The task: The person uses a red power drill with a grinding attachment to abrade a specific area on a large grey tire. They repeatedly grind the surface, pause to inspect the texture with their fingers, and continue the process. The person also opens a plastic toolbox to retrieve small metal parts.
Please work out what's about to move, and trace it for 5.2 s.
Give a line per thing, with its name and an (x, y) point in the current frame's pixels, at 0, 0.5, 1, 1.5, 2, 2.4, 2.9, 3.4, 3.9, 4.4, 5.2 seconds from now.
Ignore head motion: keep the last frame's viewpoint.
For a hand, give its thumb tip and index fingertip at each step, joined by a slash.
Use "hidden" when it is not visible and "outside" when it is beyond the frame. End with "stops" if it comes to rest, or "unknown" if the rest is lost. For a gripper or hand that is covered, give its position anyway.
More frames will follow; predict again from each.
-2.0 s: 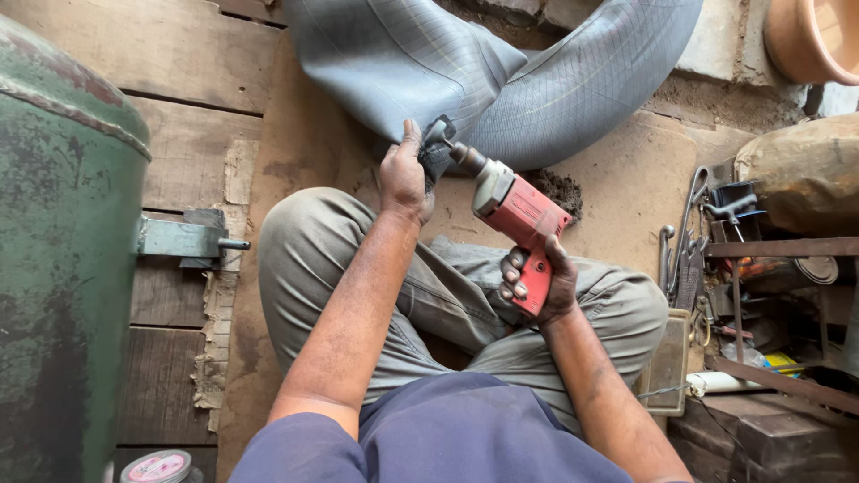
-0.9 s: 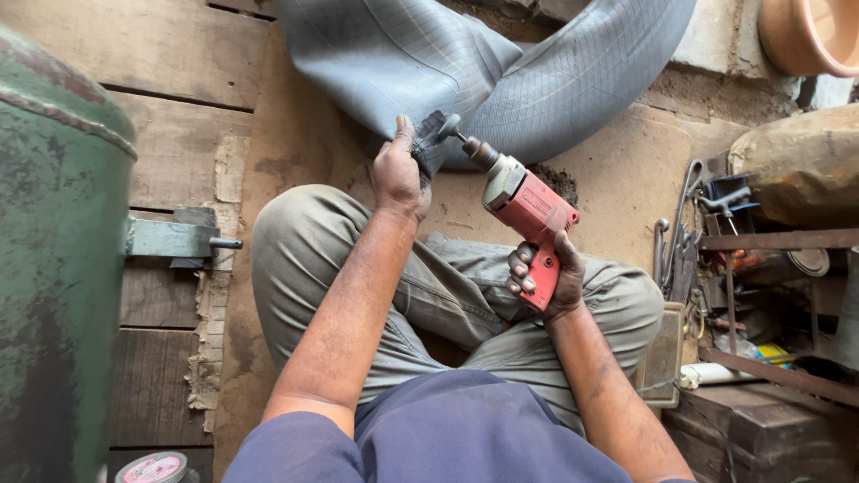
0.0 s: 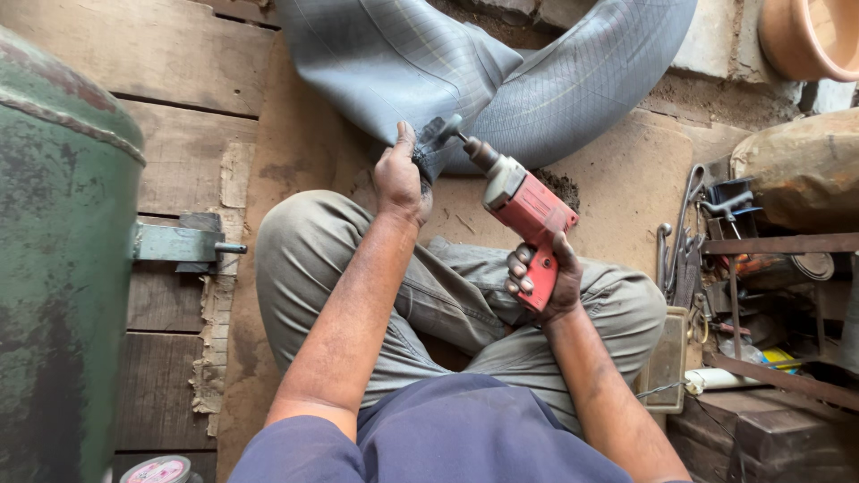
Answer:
red power drill with grinding wheel: (530, 211) (533, 218) (519, 216) (519, 217) (515, 216) (514, 210) (517, 216) (520, 222) (526, 227) (523, 226) (521, 222)
right hand: (568, 234)/(527, 257) (570, 243)/(530, 264) (557, 240)/(518, 263) (556, 239)/(519, 262) (552, 238)/(514, 262) (551, 233)/(513, 259) (554, 239)/(516, 263) (553, 244)/(518, 268) stops

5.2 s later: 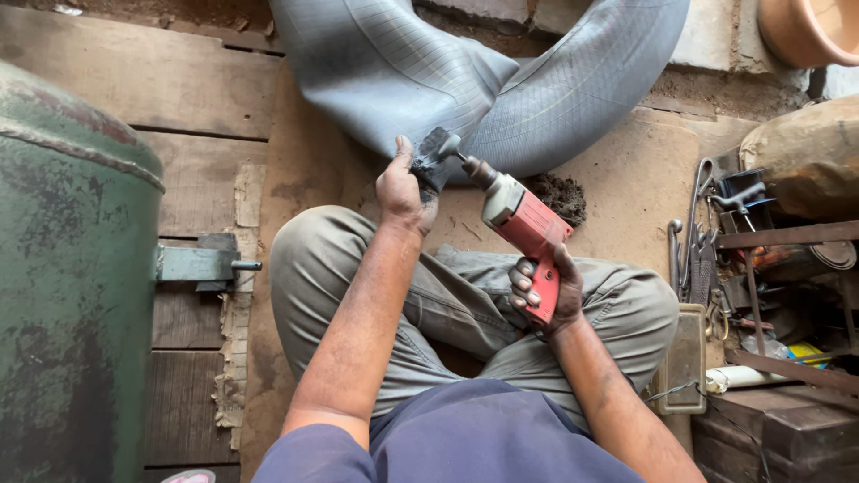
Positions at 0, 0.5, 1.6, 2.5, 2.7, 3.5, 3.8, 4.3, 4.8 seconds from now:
right hand: (566, 246)/(531, 271) (565, 235)/(529, 259) (564, 248)/(529, 272) (561, 248)/(525, 272) (555, 237)/(521, 262) (558, 245)/(520, 269) (553, 235)/(518, 258) (557, 234)/(520, 258) (559, 242)/(522, 264)

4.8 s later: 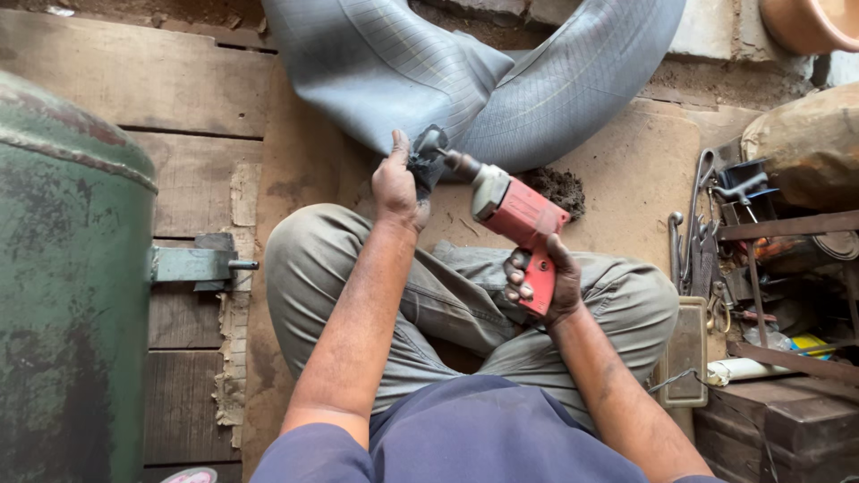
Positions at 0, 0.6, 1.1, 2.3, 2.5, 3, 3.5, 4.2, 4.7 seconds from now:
red power drill with grinding wheel: (521, 216) (554, 191) (557, 187) (599, 178) (700, 168) (651, 207) (629, 226) stops
large grey rubber tire inner tube: (447, 75) (454, 88) (454, 83) (460, 76) (473, 92) (470, 109) (469, 110) (454, 108) (456, 117)
left hand: (393, 130)/(423, 132) (404, 139)/(422, 142) (402, 138)/(424, 140) (409, 112)/(428, 113) (425, 131)/(444, 131) (434, 143)/(449, 146) (433, 147)/(445, 154) (424, 151)/(444, 156) (422, 152)/(443, 155)
right hand: (557, 236)/(520, 259) (594, 219)/(551, 237) (596, 213)/(553, 230) (635, 211)/(591, 219) (711, 221)/(686, 210) (642, 254)/(665, 230) (601, 204)/(615, 186) (464, 156)/(454, 173) (475, 154)/(448, 178)

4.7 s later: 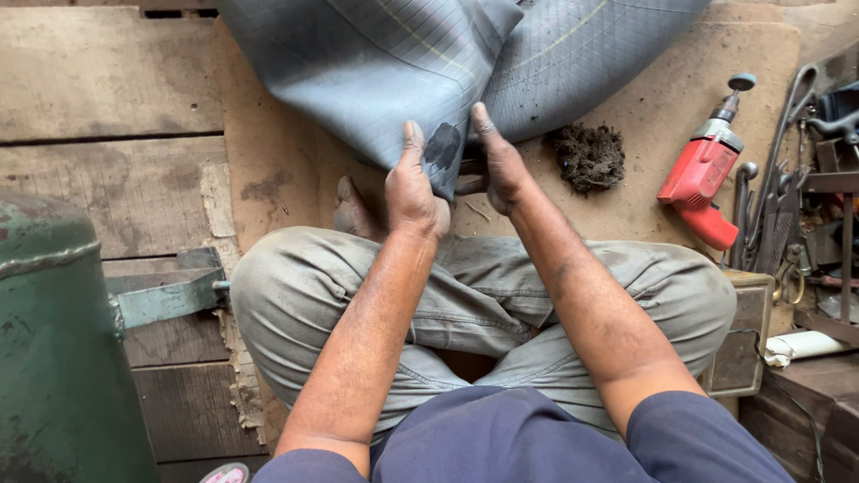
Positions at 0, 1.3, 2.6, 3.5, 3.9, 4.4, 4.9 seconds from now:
left hand: (407, 125)/(438, 119) (412, 128)/(435, 131) (406, 125)/(435, 126) (409, 127)/(437, 127) (408, 125)/(435, 126) (400, 124)/(434, 117) (382, 127)/(421, 106)
right hand: (483, 110)/(451, 139) (462, 121)/(454, 147) (466, 115)/(456, 144) (464, 116)/(455, 147) (464, 116)/(455, 147) (466, 114)/(458, 149) (576, 145)/(553, 132)

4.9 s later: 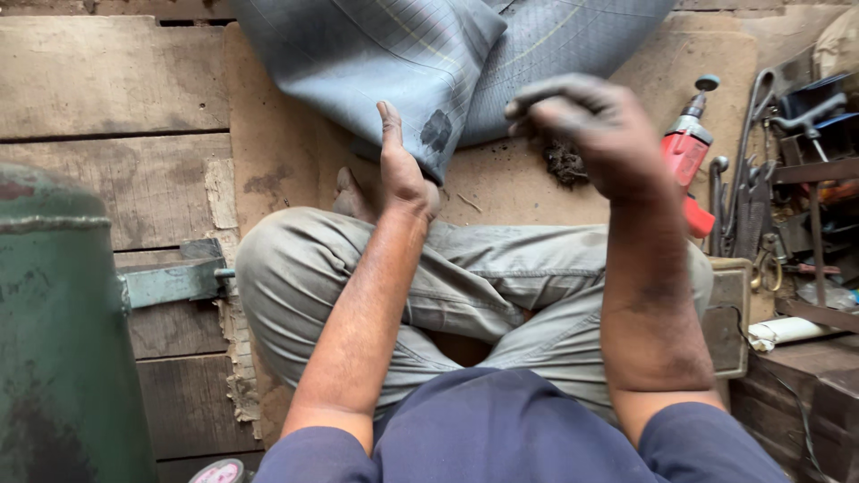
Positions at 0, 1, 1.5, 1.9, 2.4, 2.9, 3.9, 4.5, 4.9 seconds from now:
left hand: (377, 107)/(413, 95) (389, 113)/(426, 101) (451, 163)/(446, 146) (454, 156)/(447, 125) (453, 155)/(448, 134) (459, 156)/(454, 136) (458, 159)/(453, 132) (407, 119)/(432, 115) (395, 118)/(427, 110)
right hand: (549, 108)/(530, 102) (494, 143)/(499, 152) (478, 74)/(474, 106) (459, 88)/(464, 110) (464, 83)/(461, 95) (466, 82)/(462, 93) (466, 81)/(461, 93) (475, 111)/(477, 105) (481, 144)/(456, 112)

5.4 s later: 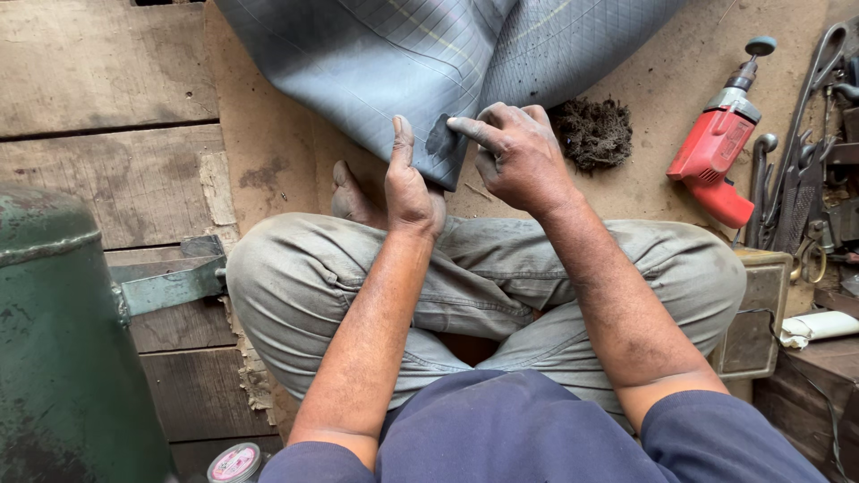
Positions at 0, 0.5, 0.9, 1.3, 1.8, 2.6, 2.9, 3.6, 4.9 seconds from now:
red power drill with grinding wheel: (713, 146) (713, 146) (713, 146) (713, 146) (713, 146) (713, 146) (713, 146) (713, 146) outside
large grey rubber tire inner tube: (446, 54) (445, 50) (444, 54) (445, 58) (444, 60) (443, 59) (445, 57) (461, 36) (449, 30)
left hand: (393, 122)/(432, 109) (391, 121)/(427, 110) (389, 122)/(425, 107) (390, 125)/(428, 110) (390, 125)/(426, 109) (388, 125)/(425, 109) (387, 123)/(425, 107) (425, 134)/(430, 126) (427, 161)/(418, 154)
right hand: (483, 151)/(450, 122) (491, 144)/(461, 117) (484, 158)/(455, 143) (463, 173)/(436, 152) (464, 173)/(435, 150) (463, 177)/(434, 162) (461, 178)/(432, 162) (698, 111)/(707, 98) outside

